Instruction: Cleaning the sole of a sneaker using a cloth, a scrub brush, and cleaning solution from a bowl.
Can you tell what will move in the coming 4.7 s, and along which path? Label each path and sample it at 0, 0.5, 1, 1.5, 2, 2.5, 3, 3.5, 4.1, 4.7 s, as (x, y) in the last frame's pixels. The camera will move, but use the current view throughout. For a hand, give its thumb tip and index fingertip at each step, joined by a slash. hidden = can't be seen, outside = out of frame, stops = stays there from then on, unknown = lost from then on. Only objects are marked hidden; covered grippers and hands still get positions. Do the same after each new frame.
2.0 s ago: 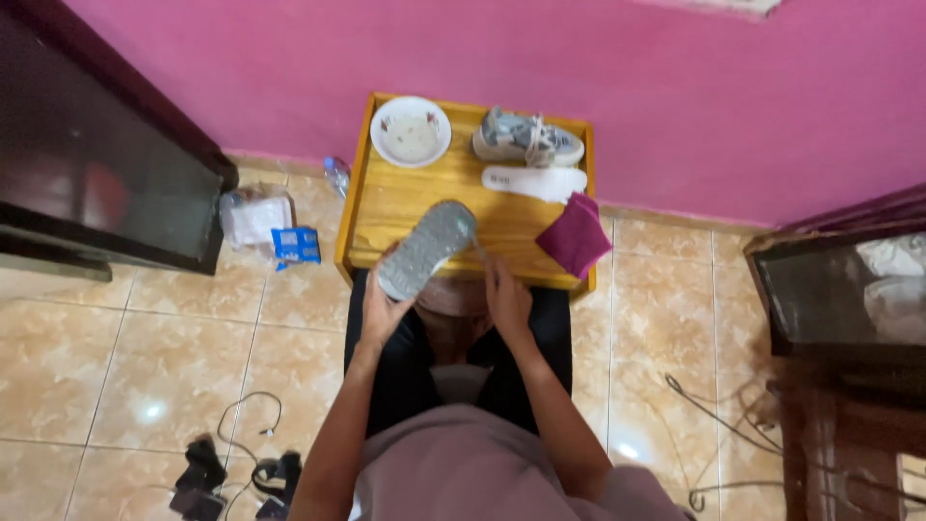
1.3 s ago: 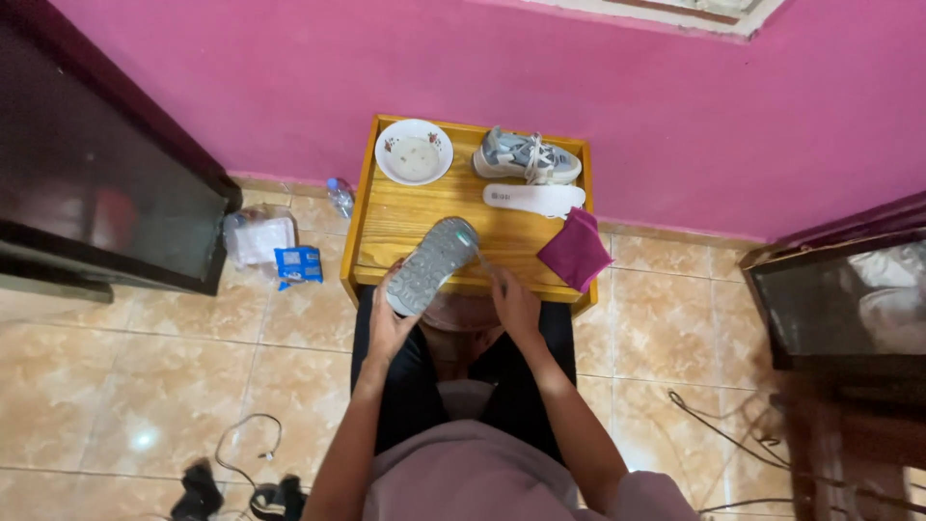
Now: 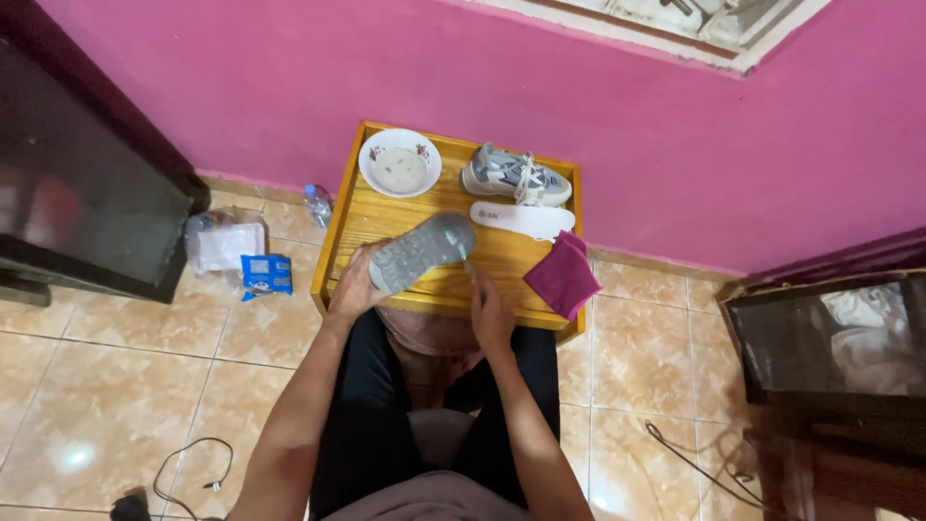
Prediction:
toothbrush: (467, 266) (467, 256) (478, 250) (469, 270) (474, 262) (450, 269) (473, 281) (483, 281) (482, 280) (485, 268)
right hand: (475, 278)/(473, 277) (468, 266)/(469, 269) (477, 274)/(481, 278) (475, 275)/(474, 287) (478, 283)/(479, 284) (464, 291)/(464, 291) (481, 295)/(480, 306) (485, 307)/(485, 300) (490, 299)/(486, 306) (493, 284)/(489, 290)

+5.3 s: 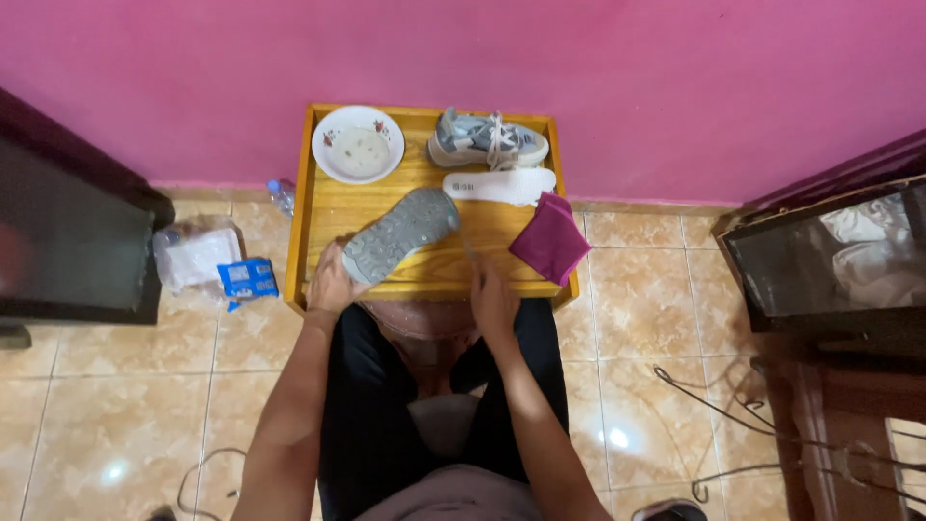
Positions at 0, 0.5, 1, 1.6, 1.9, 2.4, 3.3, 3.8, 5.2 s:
toothbrush: (466, 243) (451, 243) (466, 218) (463, 214) (456, 223) (423, 239) (433, 271) (459, 246) (436, 267)
right hand: (473, 269)/(474, 269) (464, 259)/(465, 260) (471, 248)/(474, 249) (465, 244)/(469, 248) (459, 250)/(463, 248) (434, 254)/(436, 247) (446, 280)/(446, 277) (467, 273)/(472, 274) (454, 287)/(454, 285)

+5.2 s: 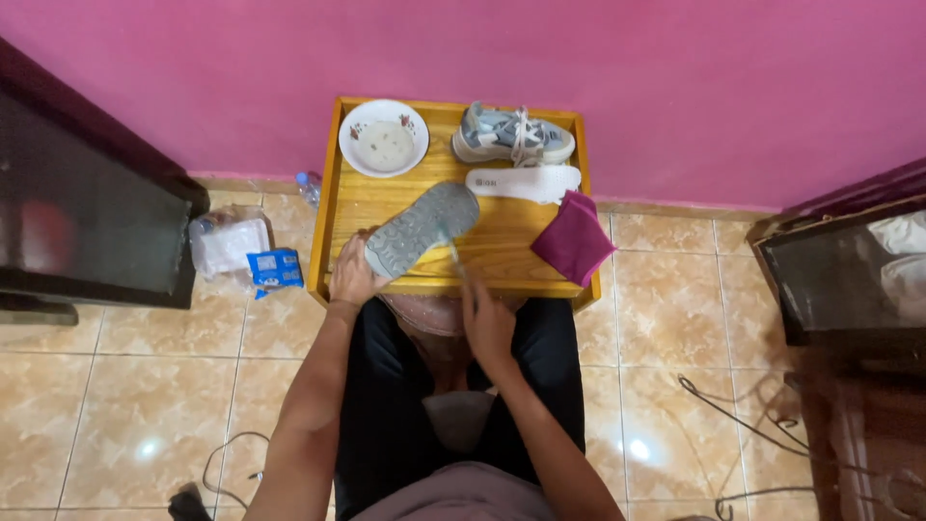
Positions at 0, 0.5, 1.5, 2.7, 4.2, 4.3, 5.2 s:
toothbrush: (456, 260) (482, 256) (465, 253) (465, 236) (470, 239) (453, 245) (457, 249)
right hand: (473, 282)/(473, 279) (487, 279)/(487, 281) (478, 281)/(482, 277) (467, 257)/(481, 245) (471, 251)/(478, 249) (460, 260)/(463, 267) (473, 269)/(474, 270)

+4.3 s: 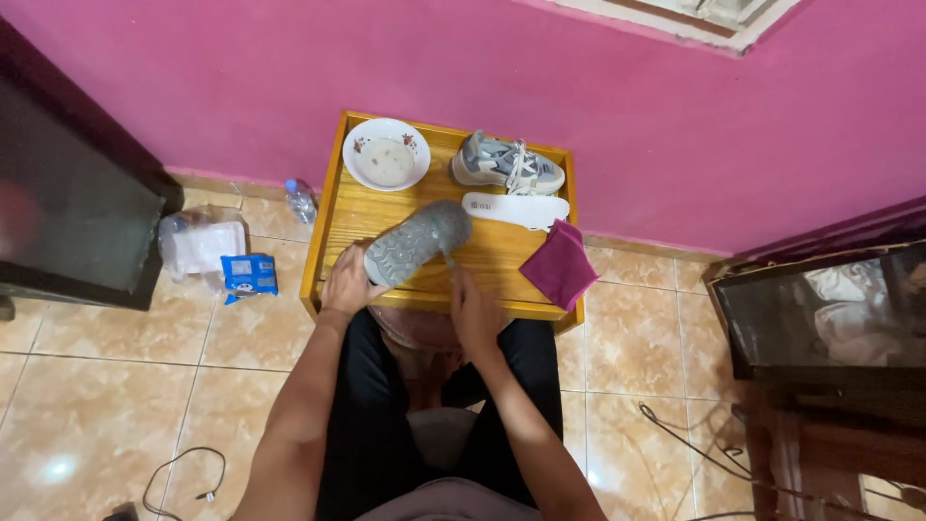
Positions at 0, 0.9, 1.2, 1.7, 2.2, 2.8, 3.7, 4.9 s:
toothbrush: (449, 262) (453, 266) (456, 269) (478, 250) (478, 251) (486, 248) (485, 237) (478, 234)
right hand: (455, 277)/(456, 284) (468, 286)/(468, 287) (468, 296)/(471, 297) (481, 276)/(486, 277) (481, 266)/(481, 271) (492, 270)/(491, 269) (498, 253)/(496, 246) (486, 248)/(485, 246)

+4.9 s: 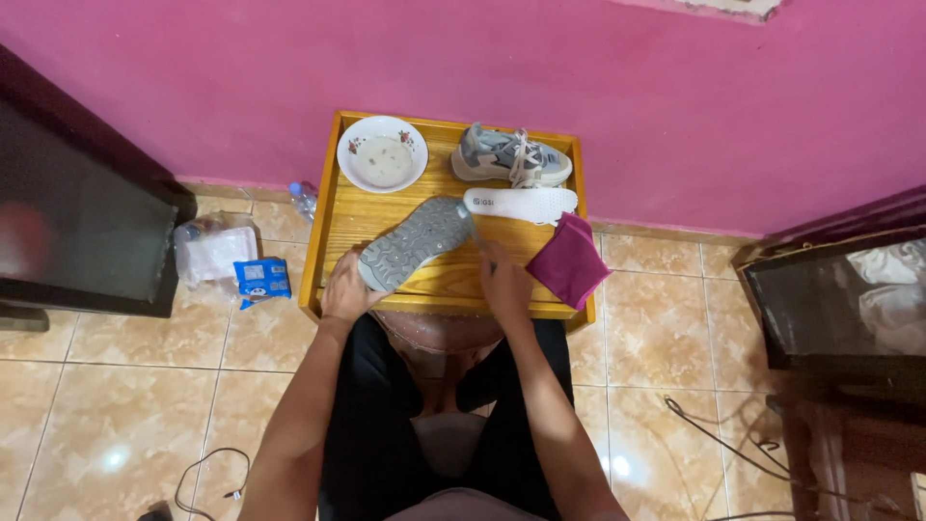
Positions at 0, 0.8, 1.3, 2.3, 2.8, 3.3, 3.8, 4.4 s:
toothbrush: (475, 234) (463, 220) (473, 226) (456, 218) (451, 241) (446, 242) (431, 216) (439, 251)
right hand: (482, 250)/(483, 246) (467, 239)/(470, 238) (481, 248)/(478, 239) (462, 241)/(466, 233) (460, 257)/(463, 250) (451, 263)/(458, 263) (445, 244)/(444, 237) (451, 268)/(453, 274)

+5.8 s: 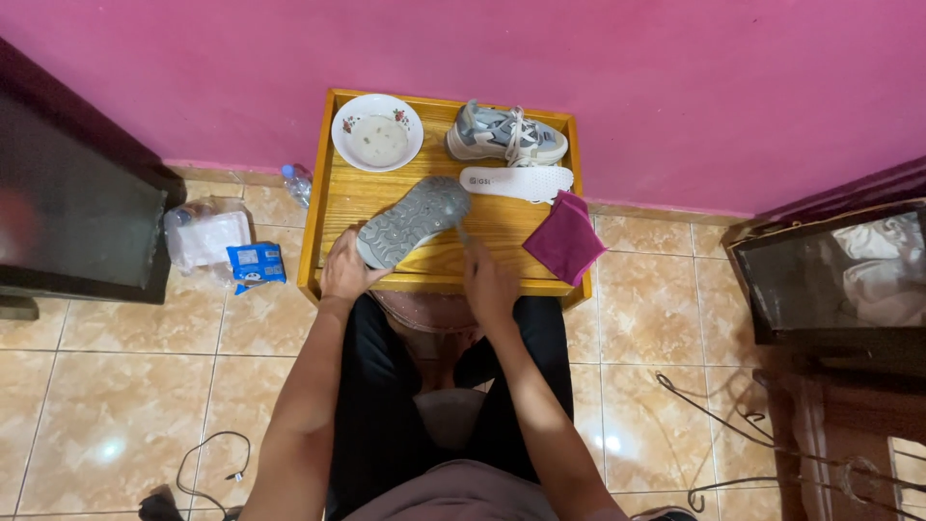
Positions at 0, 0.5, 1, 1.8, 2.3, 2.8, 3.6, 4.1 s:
toothbrush: (463, 234) (464, 233) (473, 236) (460, 255) (460, 240) (467, 233) (469, 222) (464, 224)
right hand: (468, 245)/(471, 257) (473, 250)/(474, 256) (478, 258)/(478, 255) (471, 281)/(473, 273) (470, 264)/(473, 256) (479, 260)/(479, 248) (476, 244)/(483, 253) (475, 243)/(478, 239)

